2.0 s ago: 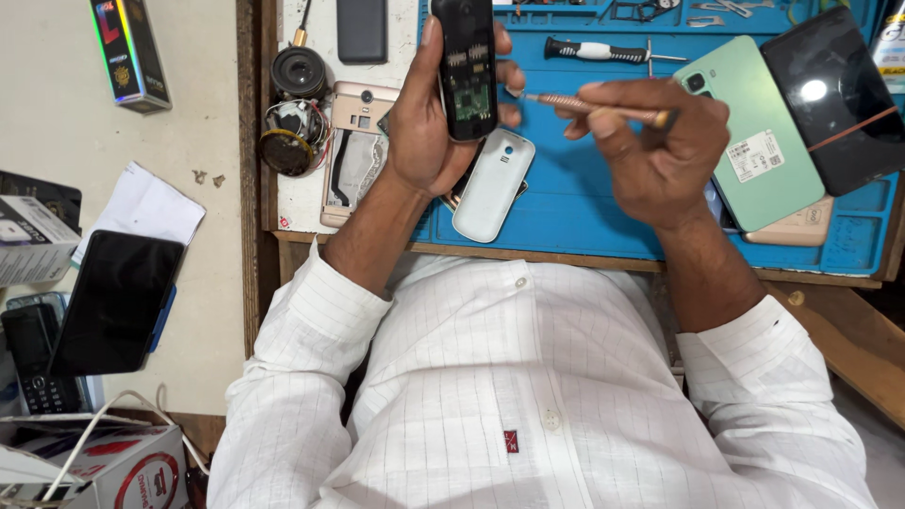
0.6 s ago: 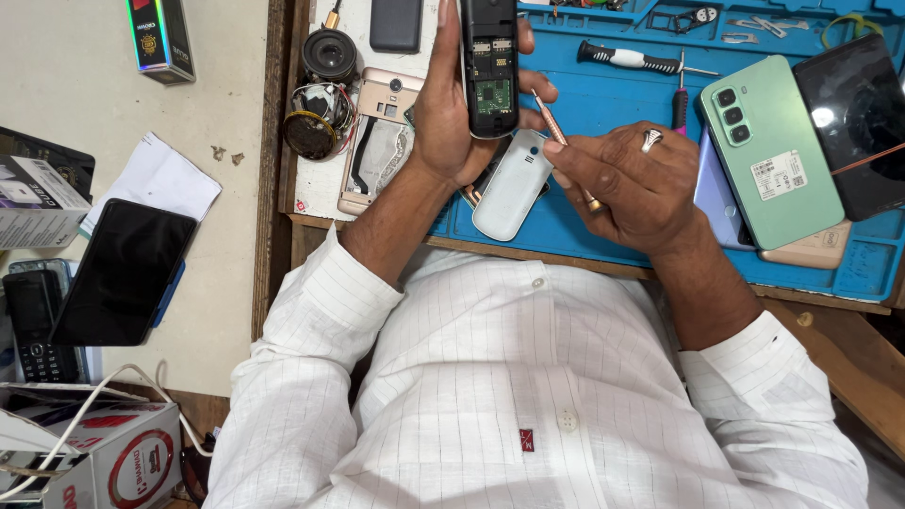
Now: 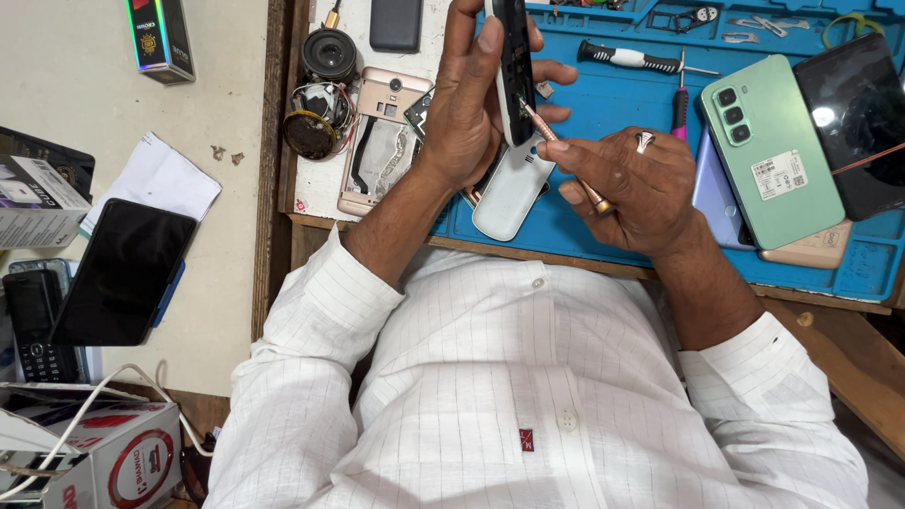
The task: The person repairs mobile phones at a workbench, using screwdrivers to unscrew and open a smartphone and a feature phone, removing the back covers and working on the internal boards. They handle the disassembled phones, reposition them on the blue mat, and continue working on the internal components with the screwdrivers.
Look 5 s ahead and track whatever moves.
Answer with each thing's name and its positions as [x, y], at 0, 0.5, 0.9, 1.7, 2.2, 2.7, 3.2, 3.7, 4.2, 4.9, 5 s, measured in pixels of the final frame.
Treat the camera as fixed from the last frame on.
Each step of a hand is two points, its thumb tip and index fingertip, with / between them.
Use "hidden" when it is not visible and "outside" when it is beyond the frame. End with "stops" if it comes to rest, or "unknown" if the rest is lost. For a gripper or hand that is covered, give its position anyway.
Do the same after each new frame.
black and white feature phone with open back: [513, 68] [516, 66] [523, 59] [556, 42] [559, 42] [567, 54] [582, 88] [580, 107] [580, 107] [584, 122] [586, 122]
copper-coloured screwdriver: [564, 156] [577, 162] [599, 145] [634, 124] [661, 122] [664, 134] [751, 51] [663, 66] [643, 62] [640, 86] [640, 87]
left hand: [485, 39]/outside [485, 43]/outside [498, 53]/outside [527, 77]/[488, 35] [533, 84]/[491, 34] [531, 89]/[496, 29] [544, 120]/[523, 47] [547, 147]/[537, 58] [548, 153]/[552, 73] [550, 156]/[559, 65] [551, 155]/[560, 63]
right hand: [553, 182]/[555, 147] [570, 177]/[563, 151] [579, 161]/[578, 128] [609, 137]/[610, 111] [640, 129]/[634, 111] [642, 138]/[634, 124] [683, 80]/[685, 58] [632, 96]/[632, 90] [626, 100]/[627, 85] [633, 116]/[630, 102] [635, 118]/[632, 102]

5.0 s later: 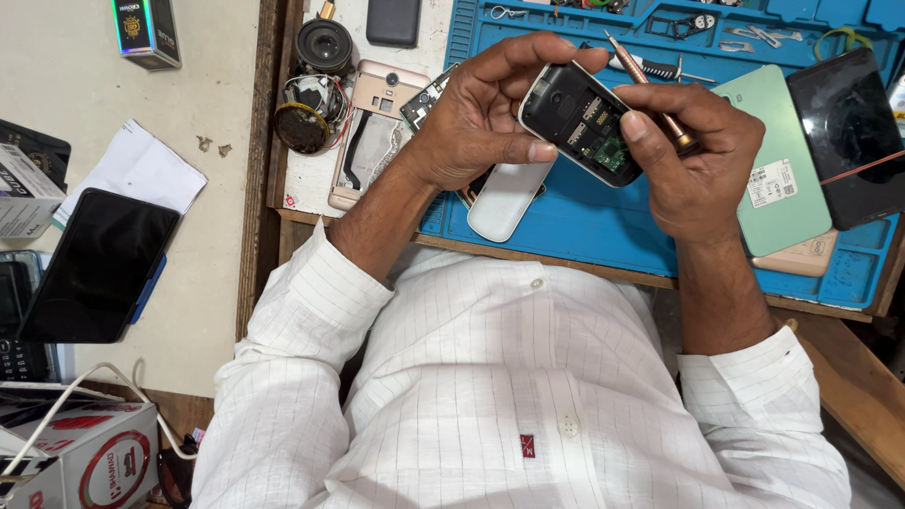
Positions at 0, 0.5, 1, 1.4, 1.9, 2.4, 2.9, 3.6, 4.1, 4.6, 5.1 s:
black and white feature phone with open back: [584, 123] [595, 128] [589, 112] [578, 112] [442, 55] [547, 93] [595, 153] [607, 142] [602, 146] [606, 154] [603, 157]
copper-coloured screwdriver: [648, 89] [638, 80] [660, 89] [649, 93] [604, 165] [572, 218] stops
black and white screwdriver: [636, 66] [636, 66] [636, 66] [636, 66] [636, 66] [631, 67] [745, 66] [737, 112] [756, 144] [730, 148] [699, 159]
left hand: [548, 156]/[561, 63] [547, 150]/[561, 60] [541, 107]/[555, 35] [535, 108]/[546, 40] outside [551, 128]/[550, 18] [573, 225]/[623, 74] [574, 218]/[587, 155] [589, 196]/[606, 139] [577, 195]/[599, 117] [570, 193]/[590, 125]
right hand: [633, 121]/[629, 105] [673, 119]/[642, 109] [656, 122]/[639, 96] [626, 139]/[623, 101] [585, 208]/[587, 186] [653, 105]/[662, 73] [757, 57]/[757, 52] [713, 135]/[841, 76] [710, 157]/[842, 130] [687, 160]/[814, 129] [650, 172]/[750, 140]

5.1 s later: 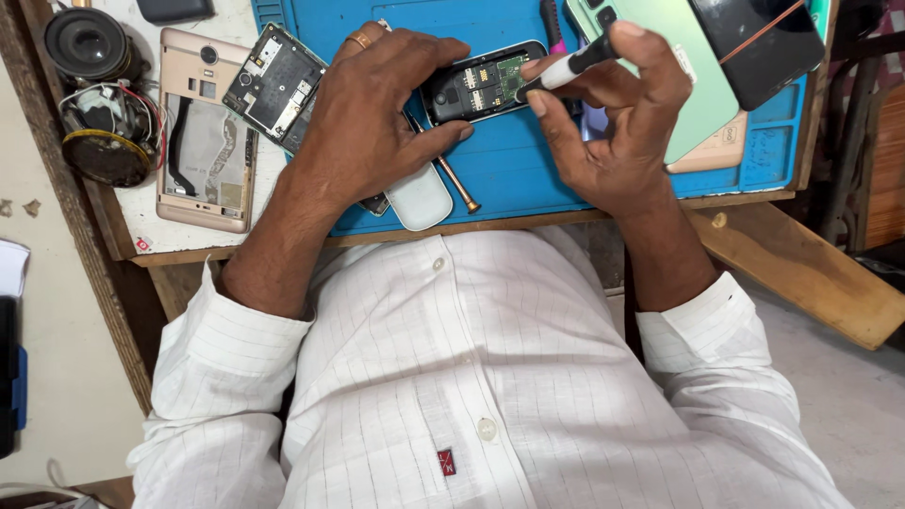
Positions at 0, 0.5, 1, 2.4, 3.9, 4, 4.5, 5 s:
black and white screwdriver: [560, 71] [540, 89] [530, 91] [528, 97] [565, 59] [578, 50] [610, 32] [526, 72]
left hand: [464, 135]/[458, 51] [463, 136]/[454, 59] [462, 138]/[453, 59] [459, 132]/[452, 55] [431, 125]/[443, 34] [436, 125]/[445, 33] [453, 148]/[457, 36] [432, 114]/[464, 46]
right hand: [535, 91]/[618, 29] [515, 107]/[581, 67] [512, 113]/[563, 71] [506, 110]/[553, 79] [534, 83]/[630, 29] [544, 70]/[647, 12] [569, 58]/[691, 2] [498, 96]/[576, 22]

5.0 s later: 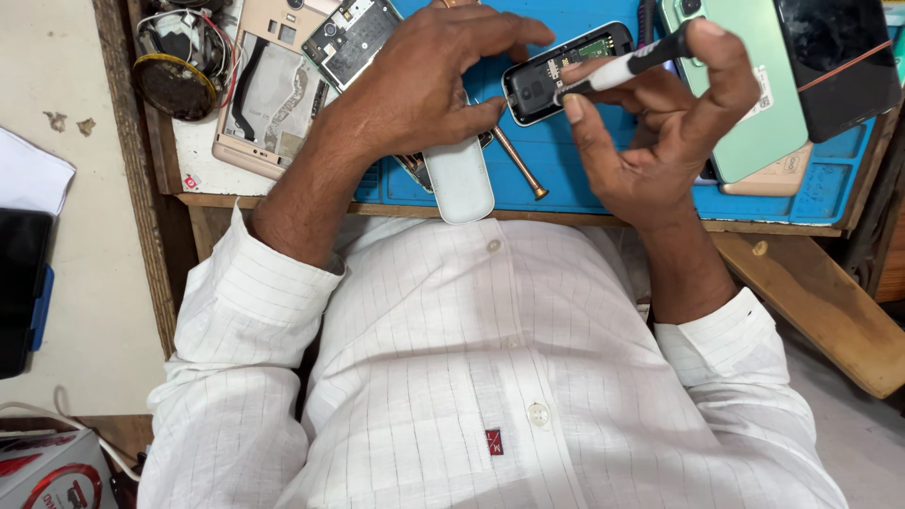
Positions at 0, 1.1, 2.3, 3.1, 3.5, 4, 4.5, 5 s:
black and white feature phone with open back: [568, 72] [570, 70] outside [561, 64] [562, 57] [574, 67] stops
black and white screwdriver: [611, 73] [570, 100] [551, 160] stops
pink and black screwdriver: [646, 25] [646, 25] [646, 25] [707, 55] [677, 47] [671, 62] [645, 71] [650, 63]
white phone back cover: [458, 173] [458, 173] [458, 173] [458, 173] [458, 173] [458, 173] [458, 173] [477, 167]
left hand: [494, 102]/[543, 38] [505, 110]/[529, 79] [474, 50]/outside [513, 101]/[528, 23] [518, 95]/[520, 44] [530, 102]/[534, 52] [533, 98]/[532, 52] [482, 188]/[486, 95]
right hand: [572, 93]/[691, 30] [544, 114]/[611, 79] [619, 94]/[670, 63] [696, 74]/[726, 41] [637, 72]/[710, 19] [611, 79]/[734, 15] [594, 84]/[698, 36] [598, 87]/[703, 25]

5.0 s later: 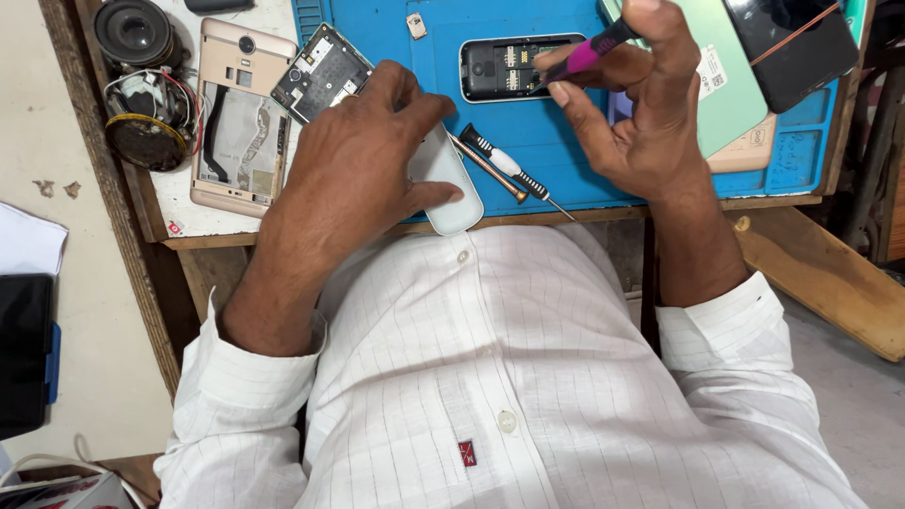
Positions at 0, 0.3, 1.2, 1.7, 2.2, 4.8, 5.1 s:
pink and black screwdriver: [583, 58] [576, 57] [575, 61] [569, 62] [564, 68] [541, 63] [549, 60]
white phone back cover: [443, 178] [432, 169] [381, 162] stops
left hand: [454, 197]/[445, 107] [402, 135]/[408, 112] [428, 181]/[437, 96] [482, 117]/[469, 40] [481, 120]/[468, 43] unknown
right hand: [551, 85]/[630, 13] [541, 80]/[621, 10] [547, 84]/[626, 19] [535, 85]/[611, 21] [543, 87]/[607, 20] [521, 91]/[570, 42] [526, 92]/[582, 38]

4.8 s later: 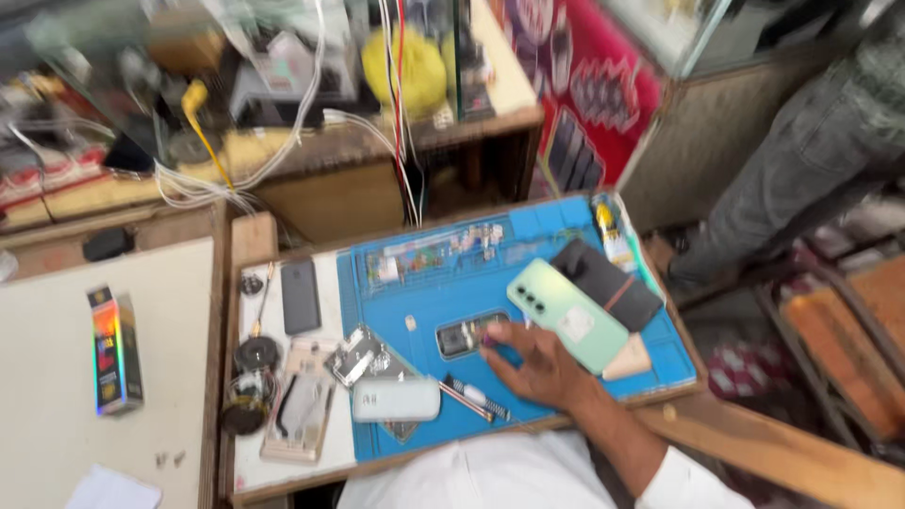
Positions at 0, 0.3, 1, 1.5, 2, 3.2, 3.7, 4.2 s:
black and white feature phone with open back: [471, 335] [471, 335] [471, 335] [471, 335] [471, 335] [455, 355] [449, 358] [446, 356]
pink and black screwdriver: [491, 336] [493, 335] [495, 326] [502, 330] [520, 325] [514, 329] [514, 328] [506, 336]
right hand: [485, 354]/[499, 325] [487, 354]/[503, 322] [489, 344]/[505, 306] [493, 351]/[510, 310] [506, 345]/[539, 302] [487, 388]/[490, 357] [486, 387]/[489, 356] [480, 397]/[484, 363]

